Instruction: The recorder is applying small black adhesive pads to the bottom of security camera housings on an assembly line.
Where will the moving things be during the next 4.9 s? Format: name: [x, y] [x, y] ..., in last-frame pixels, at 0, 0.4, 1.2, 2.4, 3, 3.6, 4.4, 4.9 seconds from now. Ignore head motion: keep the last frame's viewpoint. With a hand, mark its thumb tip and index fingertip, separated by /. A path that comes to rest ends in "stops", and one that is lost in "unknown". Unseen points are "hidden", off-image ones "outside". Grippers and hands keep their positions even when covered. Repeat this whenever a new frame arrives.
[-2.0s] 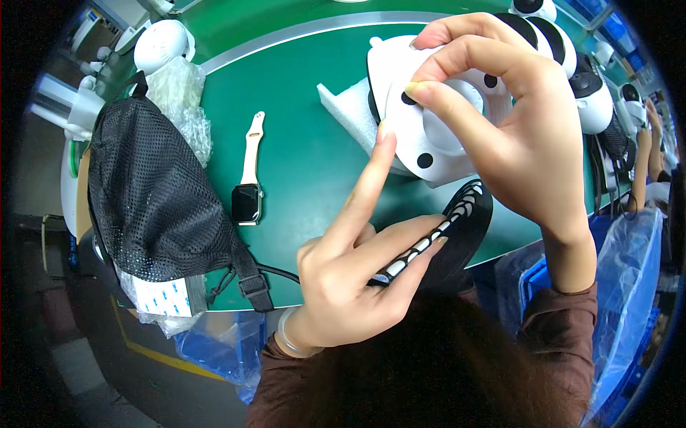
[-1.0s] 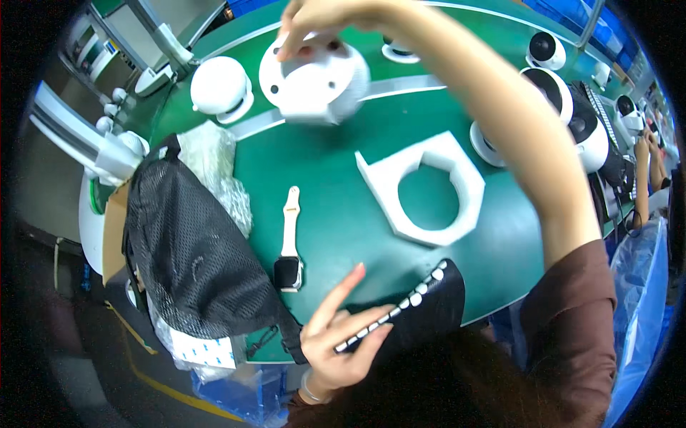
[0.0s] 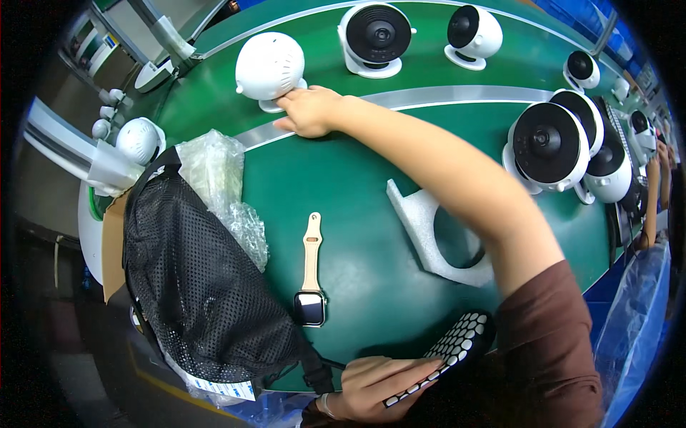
black sheet of adhesive pads: [452, 351] [445, 349] [473, 379] [455, 367] [470, 374] [484, 364] [484, 354] [481, 357]
white security camera: [270, 67] [306, 95] [510, 276] [499, 265] [502, 261] [513, 258] [514, 262] [509, 263]
left hand: [425, 375]/[436, 357] [425, 365]/[431, 349] [464, 372]/[466, 352] [438, 365]/[447, 354] [447, 371]/[460, 357] [466, 347]/[469, 334] [469, 348]/[473, 337] [467, 353]/[472, 338]
right hand: [280, 129]/[278, 103] [294, 38]/[330, 30] [510, 351]/[525, 344] [523, 261]/[531, 233] [514, 349]/[523, 344] [518, 356]/[526, 357] [509, 300]/[516, 294] [505, 296]/[520, 291]

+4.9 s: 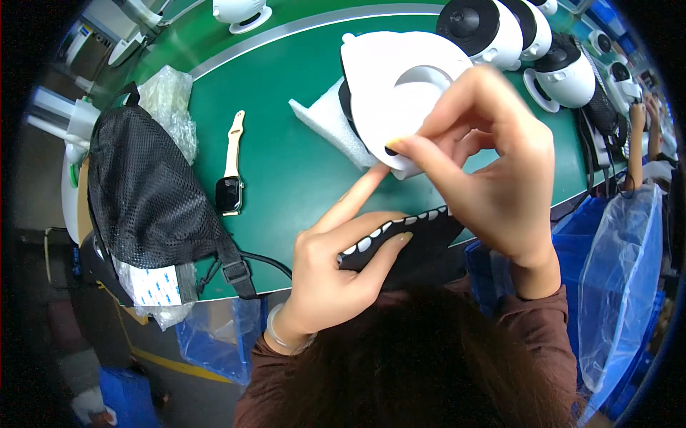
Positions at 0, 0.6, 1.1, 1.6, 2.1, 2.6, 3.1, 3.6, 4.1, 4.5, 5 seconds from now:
black sheet of adhesive pads: [416, 246] [393, 253] [398, 251] [396, 256] [417, 243] [422, 245] [404, 257] [421, 253] [433, 268] [431, 268] [386, 244]
small round black pad: [391, 150] [379, 158] stops
left hand: [397, 241]/[398, 217] [356, 261]/[361, 240] [357, 252]/[363, 228] [359, 232]/[355, 212] [385, 245]/[392, 222] [389, 243]/[399, 221] [374, 255]/[382, 232] [379, 234]/[370, 227] [389, 238]/[392, 235] [386, 237]/[397, 229] [354, 215]/[359, 203]
right hand: [414, 139]/[427, 124] [463, 226]/[466, 203] [463, 221]/[467, 208] [465, 246]/[474, 238] [487, 128]/[478, 125] [471, 129]/[472, 124] [512, 140]/[529, 100] [463, 219]/[470, 194] [441, 246]/[440, 212] [431, 231]/[440, 218] [461, 239]/[451, 227]

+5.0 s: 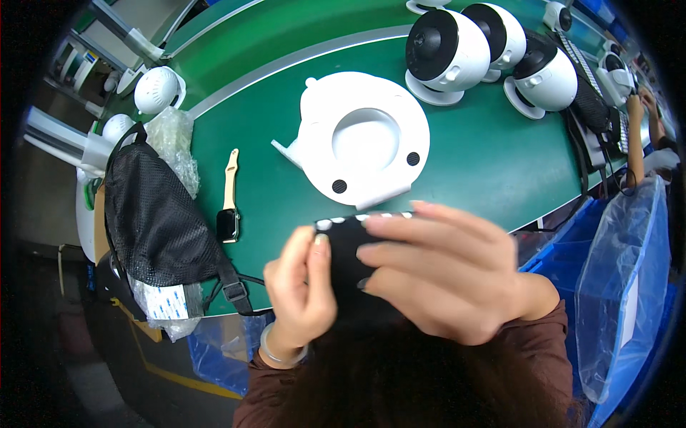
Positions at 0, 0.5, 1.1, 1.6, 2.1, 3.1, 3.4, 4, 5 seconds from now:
black sheet of adhesive pads: [354, 267] [400, 251] [400, 252] [399, 252] [382, 263] [348, 258] [379, 255] [378, 256] [377, 264]
small round black pad: hidden hidden hidden hidden hidden [349, 267] [329, 132] [330, 136] hidden
left hand: [325, 243]/[328, 232] [350, 235]/[358, 215] [351, 234]/[357, 215] [351, 234]/[357, 216] [316, 260]/[327, 246] [311, 236]/[312, 245] [329, 238]/[325, 243] [334, 240]/[329, 238] [337, 239]/[335, 238]
right hand: [409, 263]/[394, 253] [412, 100]/[414, 97] [410, 101]/[415, 100] [405, 104]/[414, 98] [429, 148]/[416, 102] [382, 260]/[373, 259] [350, 118]/[358, 108] [343, 120]/[355, 114] [331, 132]/[349, 109]

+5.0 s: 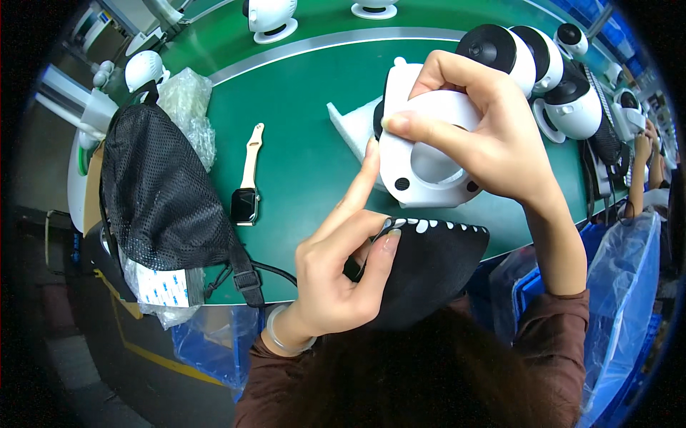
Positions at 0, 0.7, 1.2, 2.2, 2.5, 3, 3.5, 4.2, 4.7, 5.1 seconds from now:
black sheet of adhesive pads: [427, 265] [426, 262] [365, 262] [380, 270] [383, 271] [369, 263] [358, 262] [383, 267] [404, 256] [405, 259]
white security camera: [432, 137] [430, 138] [301, 9] [517, 4] stops
white security camera: [270, 15] [270, 15] outside outside outside [421, 142] [377, 115] [377, 115] [381, 125] [370, 125]
small round black pad: [402, 184] [402, 184] [269, 36] hidden hidden hidden hidden hidden hidden hidden
small round black pad: [473, 186] [473, 186] [344, 7] hidden hidden hidden hidden hidden hidden hidden
small round black pad: hidden hidden hidden hidden hidden hidden hidden hidden [370, 168] [355, 172]
left hand: [387, 236]/[384, 234] [384, 233]/[384, 229] [299, 254]/[299, 263] [328, 268]/[331, 265] [329, 260]/[322, 268] [305, 241]/[318, 235] [287, 257]/[291, 238] [353, 236]/[349, 226] [371, 220]/[371, 204] [374, 225]/[379, 205]
right hand: [402, 123]/[421, 104] [404, 125]/[406, 112] [248, 7]/[263, 5] [354, 31]/[370, 18] outside [400, 160]/[395, 110] [384, 228]/[378, 164] [400, 226]/[398, 215] [395, 161]/[398, 150] [383, 162]/[387, 155]

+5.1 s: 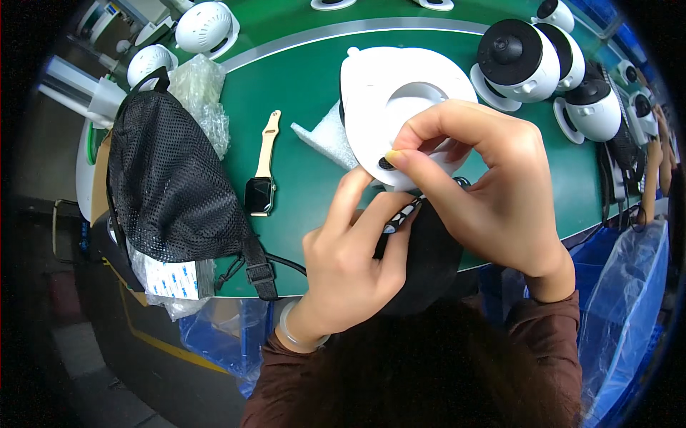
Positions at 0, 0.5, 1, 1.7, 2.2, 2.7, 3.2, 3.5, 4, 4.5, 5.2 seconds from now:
black sheet of adhesive pads: [429, 257] [430, 260] [429, 245] [435, 239] [423, 240] [416, 248] [422, 240] [428, 238] [421, 244] [410, 264] [386, 304]
white security camera: [407, 113] [401, 119] [390, 108] [376, 127] [374, 107] [378, 130] [374, 124] [375, 130] [370, 131] [381, 132] [371, 138]
white security camera: [207, 28] [207, 28] [207, 28] [267, 2] hidden [609, 182] [617, 174] stops
white security camera: [151, 65] [151, 65] [151, 65] [151, 65] [151, 65] [151, 65] [151, 65] outside outside [598, 184] [572, 139]
small round black pad: [386, 163] [382, 168] [349, 188] stops
left hand: [398, 220]/[405, 198] [400, 224]/[407, 199] [401, 216]/[405, 194] [391, 250]/[395, 234] [377, 232]/[377, 214] [360, 228]/[356, 218] [379, 230]/[376, 213] [391, 246]/[391, 228] [384, 250]/[384, 227] [361, 262]/[362, 245] [351, 273]/[348, 256]
right hand: [413, 153]/[418, 147] [411, 157]/[416, 150] [415, 127]/[417, 113] [265, 38]/outside unknown

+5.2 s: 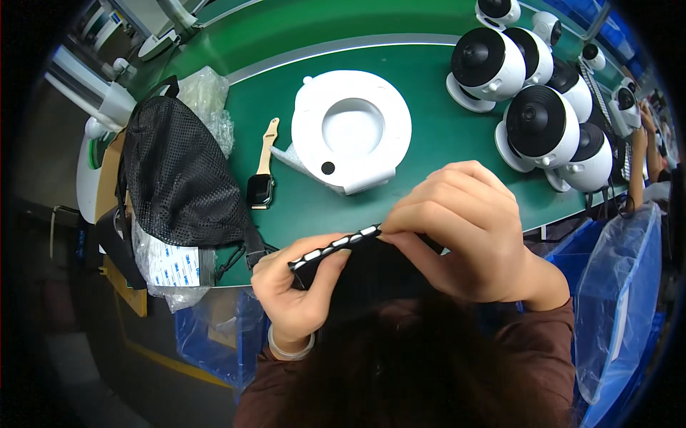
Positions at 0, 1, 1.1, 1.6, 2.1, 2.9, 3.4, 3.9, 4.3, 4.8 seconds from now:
black sheet of adhesive pads: [370, 273] [391, 227] [392, 225] [382, 240] [381, 264] [387, 223] [385, 223] stops
left hand: [339, 250]/[336, 233] [350, 215]/[349, 194] [350, 215]/[348, 195] [333, 242]/[333, 223] [352, 257]/[353, 240] [348, 222]/[344, 202] [347, 219]/[344, 198] [348, 218]/[344, 197] [346, 221]/[341, 200] [342, 221]/[334, 201]
right hand: [400, 236]/[402, 225] [412, 143]/[416, 139] [409, 145]/[414, 140] [435, 180]/[429, 159] [410, 230]/[407, 210] [399, 93]/[402, 91] [396, 94]/[399, 90] [391, 87]/[405, 64] [414, 101]/[406, 91] [427, 191]/[432, 179]

